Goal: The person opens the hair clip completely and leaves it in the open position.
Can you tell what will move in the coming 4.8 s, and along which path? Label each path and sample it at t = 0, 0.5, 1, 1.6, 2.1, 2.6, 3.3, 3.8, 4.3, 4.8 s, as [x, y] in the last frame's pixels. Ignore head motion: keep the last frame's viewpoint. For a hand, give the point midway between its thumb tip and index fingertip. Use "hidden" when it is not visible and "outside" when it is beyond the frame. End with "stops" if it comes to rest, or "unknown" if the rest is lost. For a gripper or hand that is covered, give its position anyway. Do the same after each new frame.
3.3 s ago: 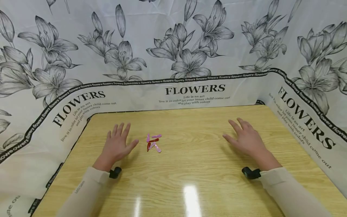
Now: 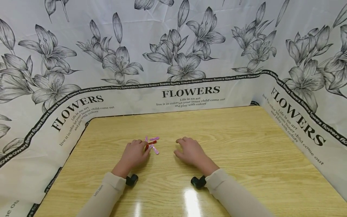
light pink snap hair clip: [156, 150] [156, 150] [156, 150] [156, 150] [155, 150] [155, 149] [155, 150] [156, 149] [159, 147] [166, 145]
left hand: [155, 148] [155, 149] [157, 147] [158, 146] [158, 146] [158, 146] [158, 147] [157, 147] [161, 147] [167, 146]
right hand: [181, 146] [175, 150] [170, 151] [165, 152] [165, 153] [165, 152] [165, 152] [165, 150] [169, 146] [175, 144]

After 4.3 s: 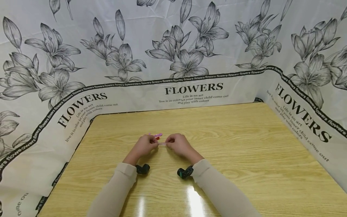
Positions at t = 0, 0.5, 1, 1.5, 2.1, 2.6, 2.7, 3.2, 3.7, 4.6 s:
light pink snap hair clip: [162, 143] [169, 142] [174, 138] [178, 136] stops
left hand: [164, 144] [170, 143] [175, 138] [180, 137] stops
right hand: [172, 143] [178, 141] [183, 138] [188, 136] stops

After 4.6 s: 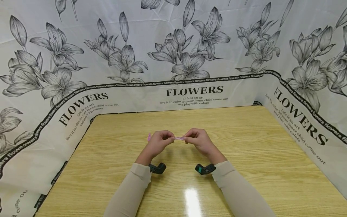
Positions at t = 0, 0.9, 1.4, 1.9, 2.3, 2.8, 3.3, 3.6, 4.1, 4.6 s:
light pink snap hair clip: [179, 138] [179, 139] [180, 140] [180, 141] [179, 141] [180, 141] [180, 142] [180, 143] [180, 145] [180, 146]
left hand: [181, 138] [180, 140] [180, 140] [180, 141] [180, 141] [180, 141] [181, 142] [181, 143] [181, 146] [181, 147]
right hand: [189, 137] [189, 139] [189, 139] [189, 140] [189, 140] [189, 140] [190, 141] [189, 142] [190, 144] [190, 145]

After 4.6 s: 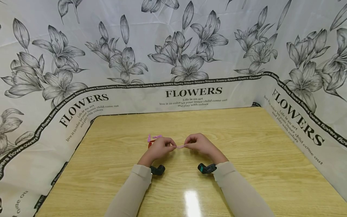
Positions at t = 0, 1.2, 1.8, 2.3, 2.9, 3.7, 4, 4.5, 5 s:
left hand: [181, 147] [181, 150] [182, 152] [182, 153] [182, 153] [183, 152] [181, 151] [176, 149] [170, 149]
right hand: [190, 145] [190, 149] [189, 151] [190, 151] [190, 151] [189, 150] [188, 147] [185, 147] [181, 147]

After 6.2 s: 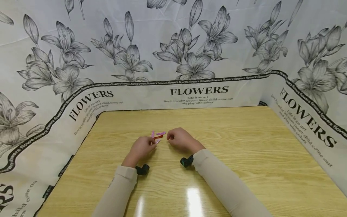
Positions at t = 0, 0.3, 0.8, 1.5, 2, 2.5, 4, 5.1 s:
light pink snap hair clip: [157, 142] [157, 142] [157, 142] [157, 142] [157, 142] [157, 142] [159, 140] [168, 136]
left hand: [162, 145] [160, 145] [158, 147] [159, 147] [161, 147] [160, 147] [160, 146] [168, 138]
right hand: [174, 140] [172, 141] [168, 141] [164, 141] [164, 141] [165, 141] [168, 141] [177, 139]

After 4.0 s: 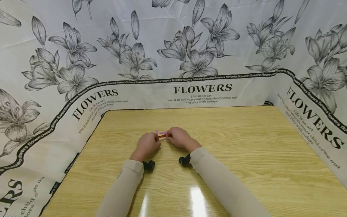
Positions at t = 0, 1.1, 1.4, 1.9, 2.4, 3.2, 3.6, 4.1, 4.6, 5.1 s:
light pink snap hair clip: [163, 139] [172, 135] [176, 135] [181, 134] [184, 135] stops
left hand: [164, 143] [172, 135] [176, 136] [181, 136] [184, 136] [185, 134] stops
right hand: [172, 139] [181, 136] [185, 136] [190, 136] [194, 136] stops

